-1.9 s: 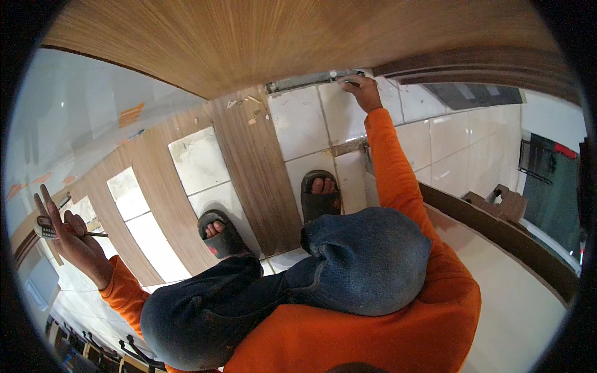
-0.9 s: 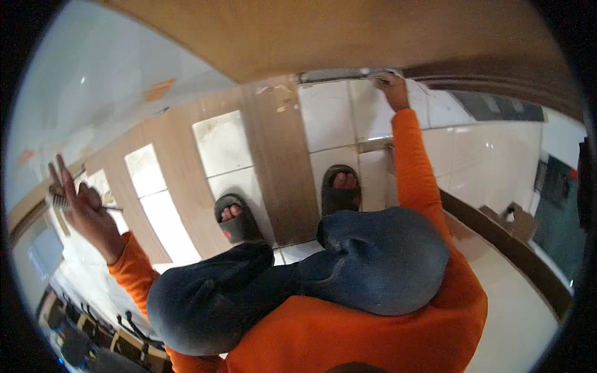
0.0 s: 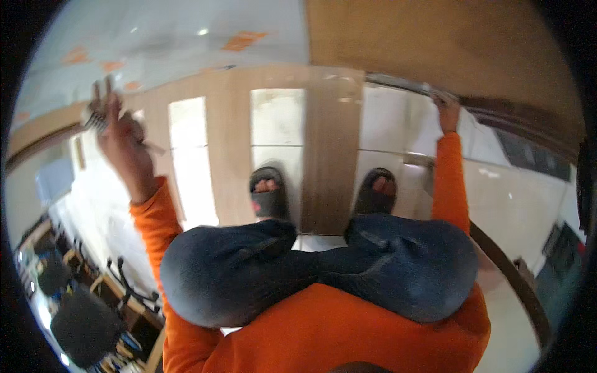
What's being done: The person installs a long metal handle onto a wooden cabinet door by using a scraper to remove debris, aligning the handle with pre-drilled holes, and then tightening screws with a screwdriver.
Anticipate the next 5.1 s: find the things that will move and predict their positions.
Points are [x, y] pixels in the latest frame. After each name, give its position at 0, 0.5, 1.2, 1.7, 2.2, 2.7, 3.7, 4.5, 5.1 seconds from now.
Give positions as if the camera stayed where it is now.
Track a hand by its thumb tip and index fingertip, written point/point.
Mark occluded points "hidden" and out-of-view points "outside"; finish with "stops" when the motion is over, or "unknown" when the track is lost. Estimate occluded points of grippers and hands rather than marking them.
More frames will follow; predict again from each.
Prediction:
screwdriver with stars-and-stripes handle: [106, 126] [104, 130] [109, 117] [104, 132] [108, 131] [115, 110] [114, 127] [124, 124] [122, 122]
small metal wrench: [437, 93] [432, 97] [417, 87] [434, 93] [420, 91] [399, 85] [428, 90] [436, 99] [413, 86]
left hand: [120, 99]/[106, 86] [113, 102]/[100, 87] [127, 94]/[110, 74] [125, 116]/[106, 89] [122, 118]/[113, 96] [123, 88]/[116, 77] [124, 97]/[107, 88] [135, 101]/[121, 83] [132, 98]/[120, 83]
right hand: [434, 97]/[434, 90] [426, 100]/[426, 94] [412, 94]/[412, 93] [429, 95]/[431, 89] [415, 95]/[414, 90] [396, 94]/[396, 92] [424, 92]/[425, 87] [430, 101]/[429, 96] [407, 93]/[411, 94]

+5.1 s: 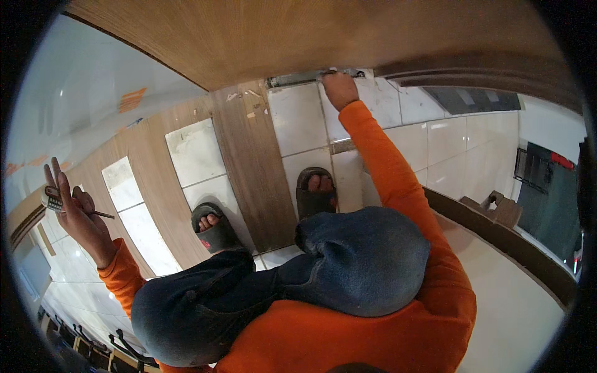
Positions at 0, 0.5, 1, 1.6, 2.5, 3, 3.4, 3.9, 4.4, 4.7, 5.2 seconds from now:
screwdriver with stars-and-stripes handle: [63, 204] [61, 212] [65, 199] [65, 205] [65, 209] [67, 201] [71, 199] [68, 202] [69, 193] [70, 199] [69, 201]
small metal wrench: [328, 74] [350, 76] [338, 74] [350, 78] [351, 75] [340, 75] [346, 73] [345, 77] [316, 77] [348, 75] [349, 74]
left hand: [63, 180]/[51, 167] [60, 187]/[50, 174] [66, 172]/[54, 160] [66, 179]/[55, 167] [66, 184]/[57, 169] [72, 178]/[61, 163] [73, 173]/[64, 160] [74, 181]/[57, 162] [72, 167]/[65, 153] [75, 174]/[62, 161] [71, 177]/[63, 159]
right hand: [324, 82]/[329, 82] [345, 81]/[344, 77] [338, 78]/[338, 72] [345, 83]/[344, 79] [347, 80]/[347, 75] [336, 80]/[336, 74] [343, 79]/[341, 72] [340, 82]/[340, 79] [317, 83]/[321, 83] [344, 79]/[343, 74] [342, 79]/[342, 75]

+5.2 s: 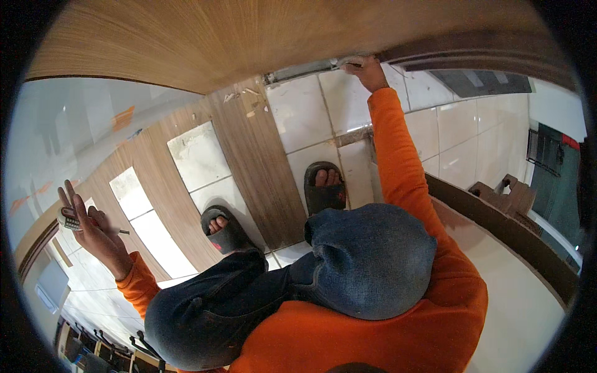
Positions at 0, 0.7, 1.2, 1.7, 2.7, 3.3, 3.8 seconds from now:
screwdriver with stars-and-stripes handle: [78, 223] [92, 210] [299, 145] [355, 81] [345, 66] hidden hidden
small metal wrench: [350, 62] [327, 107] [300, 169] [307, 130] stops
left hand: [77, 201]/[68, 184] [96, 191]/[85, 172] [282, 149]/[302, 124] [361, 115]/[348, 108] [339, 72]/[357, 83] [343, 67]/[357, 67] [344, 60]/[358, 57]
right hand: [343, 67]/[342, 63] [325, 110]/[324, 104] [287, 151]/[280, 132] [354, 85]/[357, 80] [343, 64]/[348, 64] [346, 70]/[348, 75] [345, 65]/[352, 68]

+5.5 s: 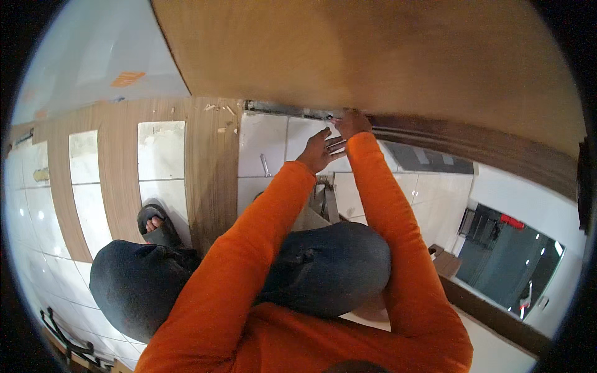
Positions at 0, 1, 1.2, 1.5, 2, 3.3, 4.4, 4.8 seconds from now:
screwdriver with stars-and-stripes handle: [336, 119] [347, 131] [331, 124] [336, 127] [320, 118] [340, 125] [323, 122] [326, 121]
left hand: [329, 129]/[337, 132] [343, 130]/[356, 130] [334, 125]/[343, 126] [334, 124]/[345, 125] [329, 127]/[334, 121] [333, 124]/[344, 126] [322, 123]/[332, 127] [322, 117]/[334, 120]
right hand: [331, 122]/[347, 112] [346, 135]/[351, 138] [330, 127]/[335, 130] [336, 128]/[339, 131] [325, 117]/[328, 119] [334, 124]/[345, 120] [323, 127]/[324, 129] [323, 127]/[329, 128]

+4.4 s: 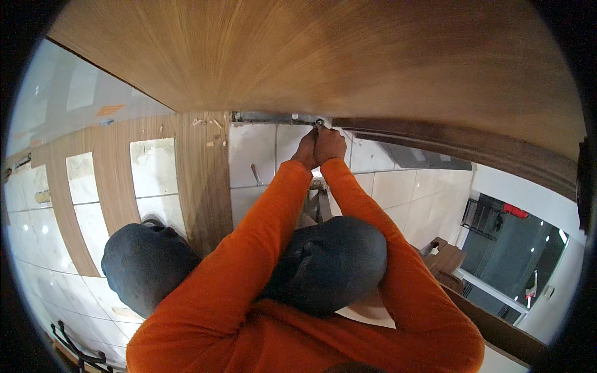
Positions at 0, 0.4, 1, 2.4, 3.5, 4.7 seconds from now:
screwdriver with stars-and-stripes handle: [319, 129] [322, 127] [346, 130] [352, 130] [350, 136] [344, 128]
left hand: [319, 129]/[328, 133] [318, 124]/[330, 126] [325, 169]/[324, 172] [314, 192]/[313, 189] [244, 116]/[247, 108] [204, 99]/[241, 81]
right hand: [319, 134]/[321, 135] [320, 134]/[325, 134] [344, 132]/[358, 127] [350, 133]/[361, 128] [348, 141]/[352, 136] [344, 132]/[343, 127]

